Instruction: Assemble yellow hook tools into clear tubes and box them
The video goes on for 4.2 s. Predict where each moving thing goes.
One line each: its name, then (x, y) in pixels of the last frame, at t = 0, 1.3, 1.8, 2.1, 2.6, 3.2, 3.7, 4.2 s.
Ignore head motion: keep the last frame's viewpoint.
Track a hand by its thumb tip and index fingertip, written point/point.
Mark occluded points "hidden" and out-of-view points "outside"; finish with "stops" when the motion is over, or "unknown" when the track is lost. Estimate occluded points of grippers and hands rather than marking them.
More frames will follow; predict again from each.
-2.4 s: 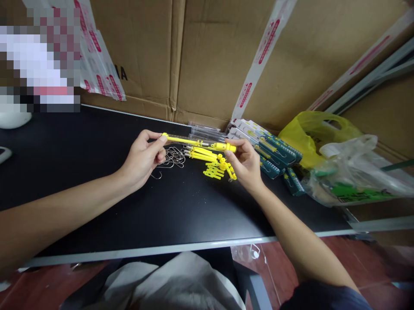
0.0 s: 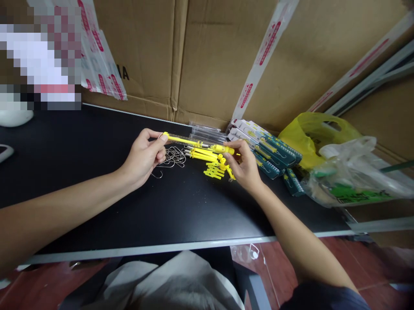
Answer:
yellow hook tool in clear tube: (199, 145) (199, 143) (199, 143) (199, 143) (201, 142) (200, 144) (200, 144) (194, 156)
left hand: (169, 137)/(162, 138) (168, 136)/(162, 137) (167, 136)/(161, 137) (169, 136)/(162, 138) (169, 135)/(161, 135) (170, 138)/(162, 137) (169, 138)/(163, 137) (187, 153)/(185, 148)
right hand: (224, 154)/(223, 147) (224, 155)/(226, 146) (226, 153)/(232, 146) (226, 153)/(229, 148) (227, 152)/(230, 144) (227, 154)/(230, 147) (227, 154)/(230, 147) (221, 160)/(223, 152)

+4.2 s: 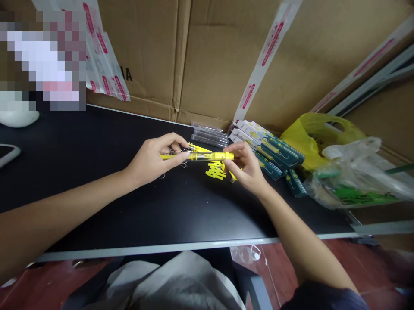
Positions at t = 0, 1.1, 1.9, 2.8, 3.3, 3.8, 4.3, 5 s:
yellow hook tool in clear tube: (196, 157) (191, 160) (186, 143) (156, 108) (155, 113) (157, 118) (159, 122) (157, 122)
left hand: (189, 154)/(187, 149) (188, 166)/(185, 158) (185, 150)/(183, 145) (160, 115)/(160, 111) (160, 113)/(166, 107) (163, 119)/(162, 115) (165, 124)/(164, 120) (163, 122)/(163, 116)
right hand: (223, 161)/(226, 153) (224, 165)/(228, 161) (217, 154)/(219, 134) (191, 146)/(189, 135) (166, 158)/(171, 160) (176, 149)/(176, 150) (170, 144)/(168, 146) (177, 150)/(175, 153)

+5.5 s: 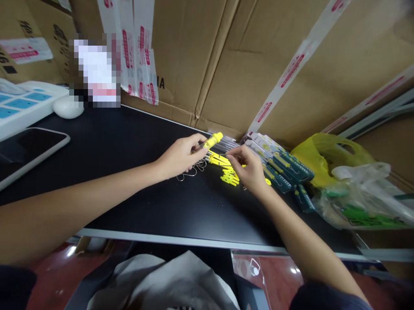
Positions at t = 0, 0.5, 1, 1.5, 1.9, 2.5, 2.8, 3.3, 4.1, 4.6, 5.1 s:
yellow hook tool in clear tube: (197, 149) (196, 180) (197, 181) (201, 192) (200, 191) (195, 178) (197, 177) (198, 177) (194, 180) (196, 185) (194, 185)
metal wire loop: (224, 156) (225, 167) (231, 164) (229, 176) (228, 175) (222, 172) (221, 174) (221, 175) (233, 163) stops
left hand: (207, 150)/(210, 146) (210, 174)/(215, 172) (214, 176)/(215, 177) (225, 189)/(222, 193) (224, 189)/(222, 189) (213, 173)/(215, 173) (211, 175)/(212, 177) (211, 177)/(208, 180) (219, 163)/(211, 173) (219, 161)/(215, 180) (216, 163)/(215, 183)
right hand: (228, 156)/(228, 158) (229, 166)/(226, 166) (234, 162)/(234, 164) (235, 165)/(233, 168) (233, 164)/(232, 168) (227, 170)/(225, 170) (226, 170)/(220, 169) (228, 170)/(218, 168) (216, 170)/(221, 171) (221, 171)/(223, 179) (220, 175)/(223, 183)

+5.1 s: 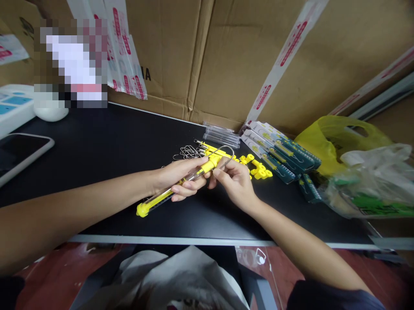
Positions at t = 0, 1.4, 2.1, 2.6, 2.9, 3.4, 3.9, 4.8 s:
yellow hook tool in clear tube: (183, 182) (191, 176) (190, 170) (196, 168) (199, 167) (198, 171) (206, 169) (236, 155)
metal wire loop: (226, 152) (220, 166) (208, 167) hidden hidden hidden hidden (250, 152)
left hand: (208, 157)/(207, 179) (211, 171)/(209, 171) (207, 159)/(208, 155) unknown
right hand: (210, 170)/(215, 178) (223, 157)/(219, 158) unknown

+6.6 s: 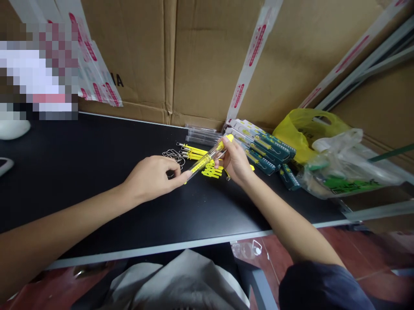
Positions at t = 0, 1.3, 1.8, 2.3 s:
yellow hook tool in clear tube: (209, 157) (170, 167) (167, 159) (156, 144)
narrow teal and white product box: (268, 140) (267, 141) (267, 140) (214, 137)
left hand: (190, 174)/(178, 183) (188, 166)/(191, 155) (180, 159)/(184, 149) (173, 141)/(168, 143)
right hand: (223, 135)/(221, 142) (253, 138)/(259, 134) (256, 140)/(258, 133) (229, 146)/(225, 132)

